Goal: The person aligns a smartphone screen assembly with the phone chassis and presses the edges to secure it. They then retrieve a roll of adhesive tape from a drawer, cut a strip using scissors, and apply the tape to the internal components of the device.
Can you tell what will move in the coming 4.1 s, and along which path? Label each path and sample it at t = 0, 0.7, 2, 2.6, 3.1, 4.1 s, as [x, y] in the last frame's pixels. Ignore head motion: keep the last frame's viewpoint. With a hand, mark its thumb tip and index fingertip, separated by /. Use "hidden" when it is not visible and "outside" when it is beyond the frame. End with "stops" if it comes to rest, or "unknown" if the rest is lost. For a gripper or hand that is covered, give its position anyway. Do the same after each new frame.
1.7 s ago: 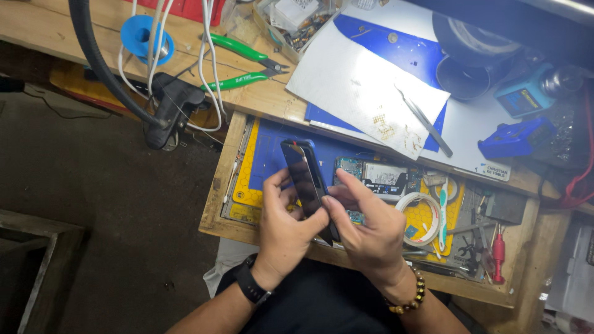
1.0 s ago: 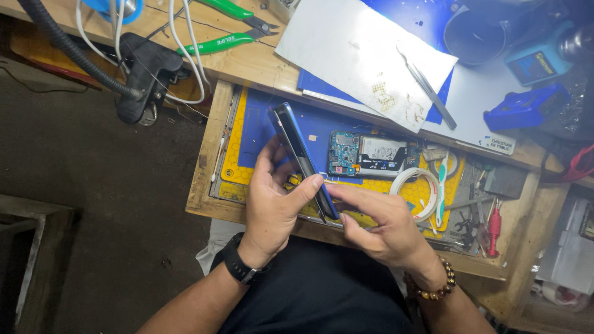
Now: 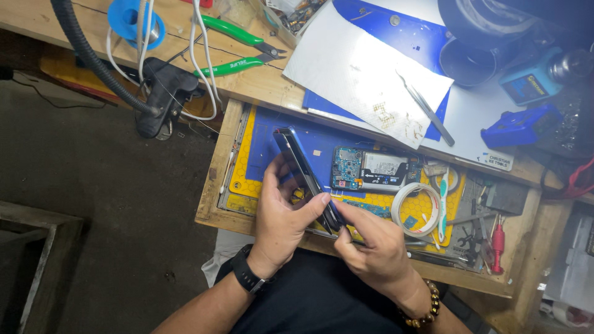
phone chassis with screen and battery: [304, 181] [307, 183] [308, 188] [315, 186] [309, 165] [382, 76]
blue phone back cover with grey inside: [314, 176] [317, 177] [386, 192] stops
left hand: [326, 198]/[294, 152] [325, 198]/[294, 151] [315, 203]/[310, 160] [323, 207]/[308, 171] [331, 186]/[310, 160] [364, 162]/[353, 114]
right hand: [341, 228]/[336, 202] [345, 225]/[342, 197] [428, 200]/[436, 183] [313, 246]/[326, 199] [334, 209]/[336, 182] [398, 124]/[403, 93]

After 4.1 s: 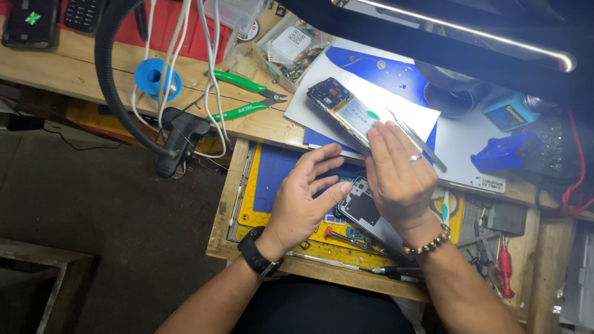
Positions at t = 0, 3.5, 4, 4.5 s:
bundle of cables: hidden [549, 249] [558, 253] [565, 250]
right hand: [374, 155]/[372, 129] [533, 263]/[528, 252] [555, 269]/[545, 253] [557, 271]/[563, 257]

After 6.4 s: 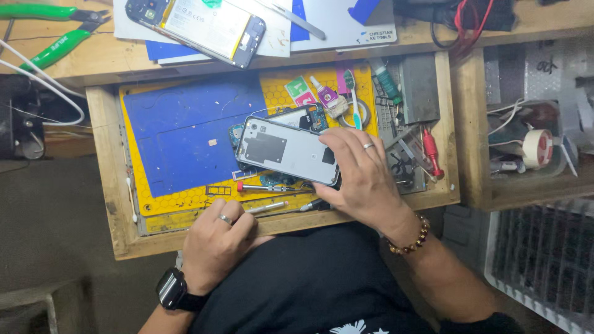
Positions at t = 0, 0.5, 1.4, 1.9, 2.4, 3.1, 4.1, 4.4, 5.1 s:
blue phone back cover with grey inside: [289, 151] [254, 122] [244, 104] stops
thin white adhesive tape roll: [335, 143] [335, 143] [321, 182] [335, 178] [380, 163] [299, 188] [294, 173] [294, 170] [284, 178]
wooden tool drawer with yellow mat: [277, 153] [274, 152] [290, 143] [295, 145] [288, 147] [266, 150] stops
left hand: [268, 236]/[244, 227] [272, 240]/[245, 228] [266, 238]/[245, 235] [266, 237]/[251, 232] [277, 234]/[252, 222] [283, 229]/[269, 193] [291, 209]/[295, 205] [283, 205]/[292, 196] [270, 196]/[288, 187]
right hand: [315, 187]/[324, 137] [306, 160]/[316, 126] [342, 195]/[344, 171] [337, 213]/[341, 165] [371, 160]/[376, 159] [293, 179]/[298, 175] [303, 157]/[302, 125] [301, 148]/[296, 126] [297, 177]/[283, 152]

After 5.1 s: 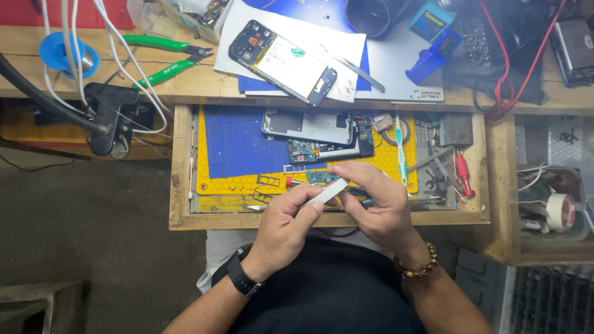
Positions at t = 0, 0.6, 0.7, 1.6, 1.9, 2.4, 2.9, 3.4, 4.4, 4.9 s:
thin white adhesive tape roll: [327, 194] [338, 181] [340, 180] [326, 164] [324, 171] [322, 180] [324, 176] [325, 196] [321, 204] [322, 205]
left hand: [320, 204]/[334, 199] [317, 201]/[314, 181] [321, 205]/[314, 179] [289, 174]/[291, 164] [281, 181]/[286, 174] [281, 194]/[282, 187] [296, 191]/[293, 175] [307, 204]/[304, 191] [302, 216]/[302, 205] [302, 213]/[301, 206]
right hand: [344, 192]/[339, 168] [336, 209]/[346, 196] [329, 209]/[340, 198] [316, 202]/[311, 181] [316, 209]/[312, 187] [314, 207]/[312, 193] [306, 207]/[318, 188] [324, 201]/[322, 187] [324, 214]/[323, 198] [326, 208]/[322, 194]

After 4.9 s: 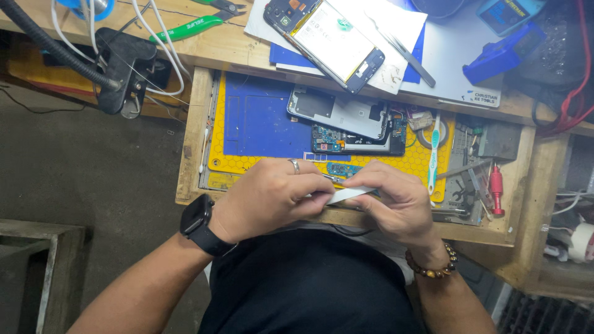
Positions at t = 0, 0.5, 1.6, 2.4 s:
thin white adhesive tape roll: [349, 196] [346, 198] [354, 198] [368, 190]
left hand: [327, 201]/[328, 193] [328, 195]/[333, 181] [331, 207]/[328, 198] [331, 128]/[324, 83]
right hand: [350, 199]/[349, 183] [354, 194]/[350, 181] [356, 197]/[351, 183] [370, 186]/[370, 171]

